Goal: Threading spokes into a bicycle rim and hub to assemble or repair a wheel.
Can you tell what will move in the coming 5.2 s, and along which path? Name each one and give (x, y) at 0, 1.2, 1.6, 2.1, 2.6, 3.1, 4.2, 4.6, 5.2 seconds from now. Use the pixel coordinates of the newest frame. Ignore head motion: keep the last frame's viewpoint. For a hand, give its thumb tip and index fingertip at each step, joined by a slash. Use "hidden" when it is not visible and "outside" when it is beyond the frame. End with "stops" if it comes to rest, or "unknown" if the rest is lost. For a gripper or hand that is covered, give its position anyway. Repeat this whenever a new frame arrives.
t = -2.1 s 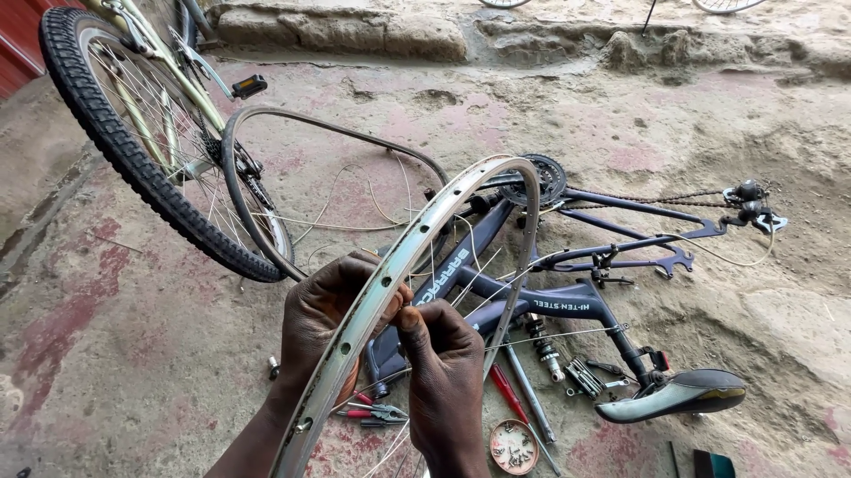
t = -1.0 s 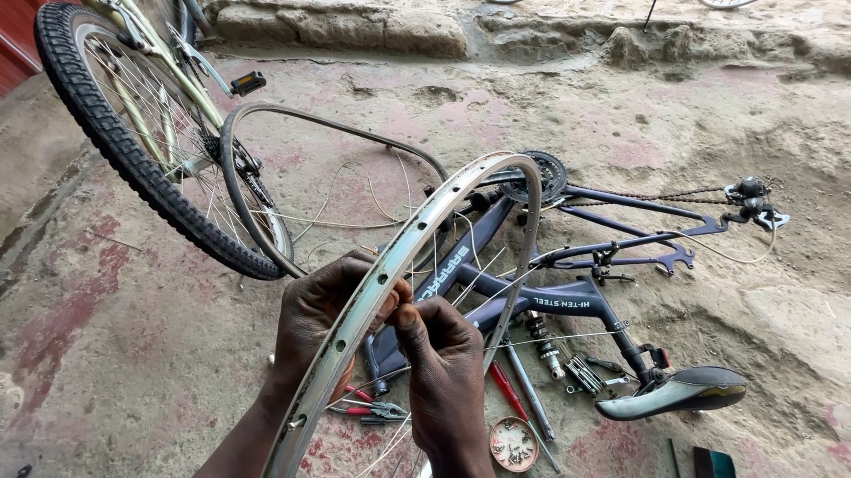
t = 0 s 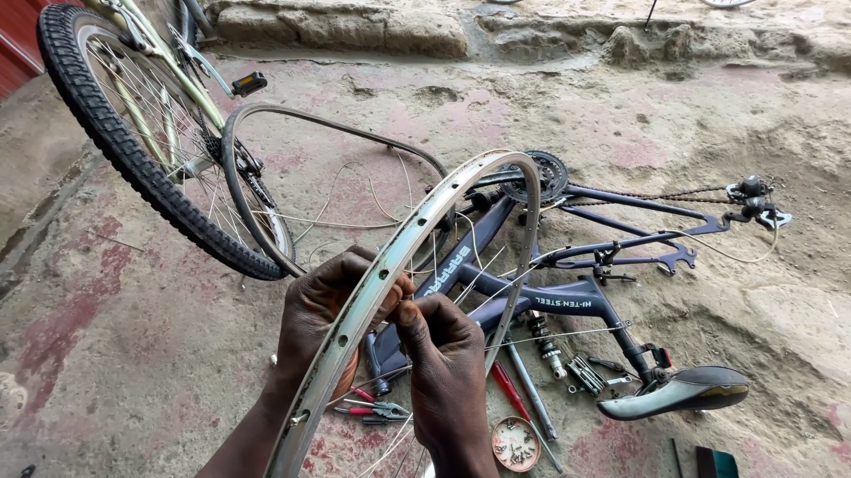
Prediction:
partly laced silver bicycle wheel with hub and spokes: (406, 336) (406, 334) (404, 336) (402, 335) (402, 335) (401, 334) (414, 331) (412, 332) (490, 284)
left hand: (392, 302)/(386, 286) (396, 303)/(400, 281) (393, 298)/(387, 279) (391, 294)/(385, 280) (382, 293)/(376, 263) (391, 302)/(394, 276) (343, 263)/(390, 269) (314, 235)/(373, 237) (239, 157)/(310, 164)
right hand: (401, 313)/(393, 330) (405, 311)/(398, 327) (401, 311)/(393, 330) (401, 311)/(396, 333) (401, 310)/(395, 331) (401, 307)/(394, 328) (433, 358)/(462, 336) (452, 336)/(471, 313) (572, 285)/(589, 297)

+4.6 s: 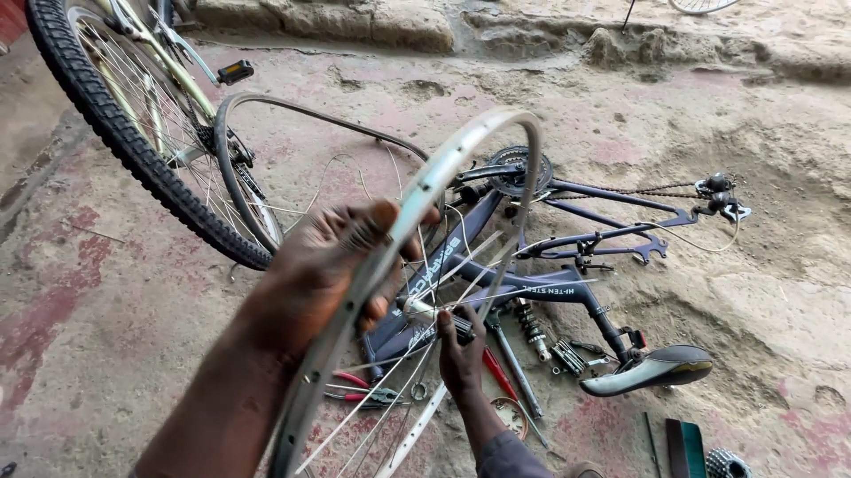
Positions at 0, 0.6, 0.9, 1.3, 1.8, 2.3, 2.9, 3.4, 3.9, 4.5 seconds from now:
partly laced silver bicycle wheel with hub and spokes: (420, 312) (499, 265) (575, 268) (539, 274) (467, 311) (444, 308) (436, 315) (377, 319) (367, 320) (320, 308)
left hand: (350, 213)/(398, 218) (279, 137)/(339, 146) (333, 220)/(429, 249) (480, 213)/(523, 216) (510, 261)/(536, 229) (468, 242)/(515, 245) (449, 244)/(480, 216) (365, 181)/(392, 158) (294, 130)/(317, 117) (216, 110)/(223, 93)
right hand: (452, 319)/(467, 298) (567, 269)/(582, 280) (628, 254)/(641, 276) (574, 269)/(572, 305) (527, 300)/(522, 300) (522, 286)/(449, 298) (492, 293)/(484, 290) (407, 405)/(386, 403) outside/(412, 414) outside/(388, 449)

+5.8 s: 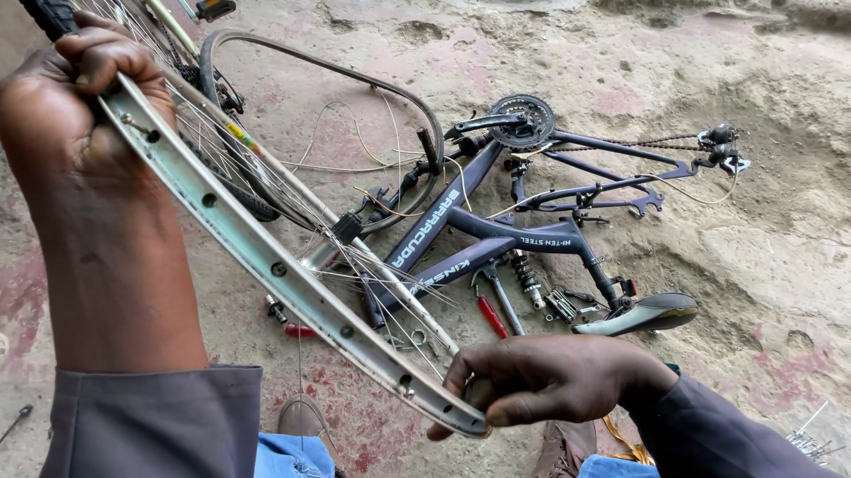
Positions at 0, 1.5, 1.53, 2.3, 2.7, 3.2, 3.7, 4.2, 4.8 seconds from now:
partly laced silver bicycle wheel with hub and spokes: (299, 239) (484, 225) (488, 227) (499, 248) (482, 251) (570, 223) (605, 242) (527, 229) (493, 254)
left hand: (77, 38)/(78, 6) (520, 117)/(559, 90) (524, 121)/(563, 95) (563, 176)/(608, 178) (493, 226)/(515, 153) (525, 249)/(484, 266) (511, 269)/(531, 216) (507, 250)/(491, 268) (482, 245)/(481, 263)
right hand: (491, 425)/(456, 414) (547, 204)/(544, 172) (554, 196)/(551, 158) (541, 207)/(524, 192) (498, 245)/(501, 224) (597, 151)/(602, 153) (675, 128)/(672, 145) (594, 179)/(593, 149) (537, 248)/(516, 241)

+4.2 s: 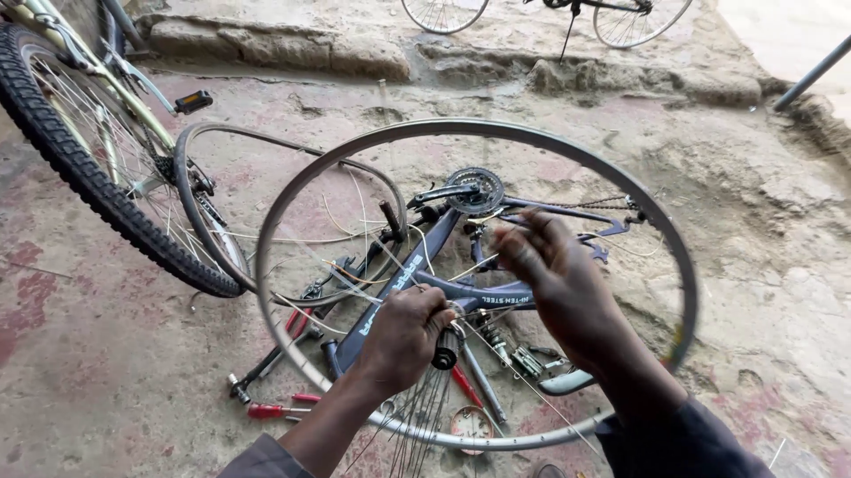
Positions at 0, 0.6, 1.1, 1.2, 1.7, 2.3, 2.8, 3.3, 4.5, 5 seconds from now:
partly laced silver bicycle wheel with hub and spokes: (472, 292) (443, 317) (455, 321) (449, 321) (404, 328) (419, 298) (438, 316) (438, 306) (410, 292) (402, 291)
left hand: (456, 312)/(443, 330) (433, 310)/(434, 326) (433, 312)/(446, 332) (432, 312)/(445, 330) (377, 275)/(391, 291) (392, 303)/(388, 310) (426, 305)/(427, 288) (396, 303)/(383, 298) (406, 326)/(415, 321) (404, 311)/(410, 313)
right hand: (509, 249)/(513, 223) (481, 308)/(463, 304) (478, 306)/(458, 302) (474, 305)/(455, 300) (410, 350)/(423, 320) (417, 349)/(449, 317) (410, 371)/(440, 332) (422, 356)/(450, 315) (408, 364)/(437, 332) (448, 337)/(449, 345)

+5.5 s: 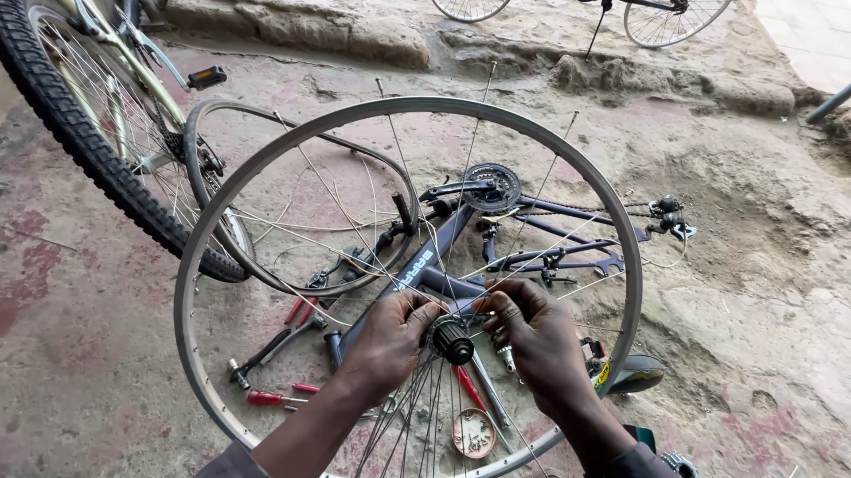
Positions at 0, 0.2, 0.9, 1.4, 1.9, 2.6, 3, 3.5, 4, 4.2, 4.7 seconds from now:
partly laced silver bicycle wheel with hub and spokes: (418, 300) (419, 299) (435, 304) (436, 315) (436, 313) (425, 321) (443, 325) (431, 295) (430, 309) (433, 317) (418, 311)
left hand: (438, 307)/(443, 321) (439, 307)/(445, 321) (436, 306)/(442, 320) (417, 289)/(440, 313) (401, 281)/(432, 304) (423, 280)/(449, 306) (431, 311)/(445, 325) (419, 290)/(432, 307) (411, 275)/(429, 289) (417, 280)/(434, 291) (421, 279)/(437, 290)
right hand: (496, 299)/(483, 291) (503, 297)/(484, 291) (502, 302)/(475, 316) (495, 310)/(474, 322) (490, 312)/(469, 312) (499, 317)/(476, 327) (528, 308)/(501, 325) (493, 311)/(473, 336) (472, 347)/(483, 366) (454, 352)/(463, 329) (453, 364)/(462, 360)

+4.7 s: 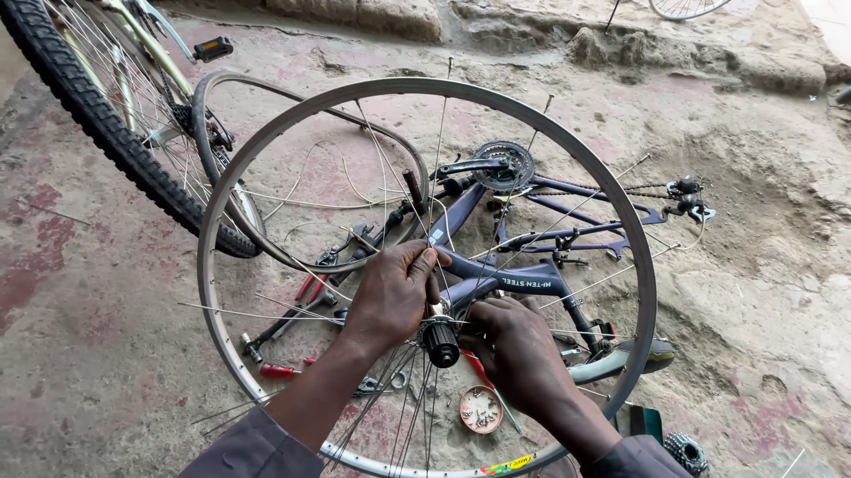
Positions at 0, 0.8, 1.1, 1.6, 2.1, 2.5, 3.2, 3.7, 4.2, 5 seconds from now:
partly laced silver bicycle wheel with hub and spokes: (429, 289) (438, 296) (442, 302) (461, 307) (472, 286) (461, 278) (453, 262) (454, 265) (455, 267) (448, 270)
left hand: (433, 256)/(450, 268) (429, 252)/(446, 268) (428, 256)/(445, 267) (452, 311)/(446, 316) (468, 319)/(462, 306) (464, 304)/(466, 292) (451, 286)/(454, 278) (438, 284)/(453, 275) (431, 279)/(450, 272) (447, 297)/(455, 278)
right hand: (464, 343)/(473, 340) (463, 328)/(466, 341) (464, 327)/(465, 336) (466, 326)/(468, 329) (462, 312)/(473, 312) (477, 290)/(509, 257) (500, 285)/(505, 290) (505, 283)/(509, 288) (504, 285)/(508, 291) (508, 288)/(509, 296)

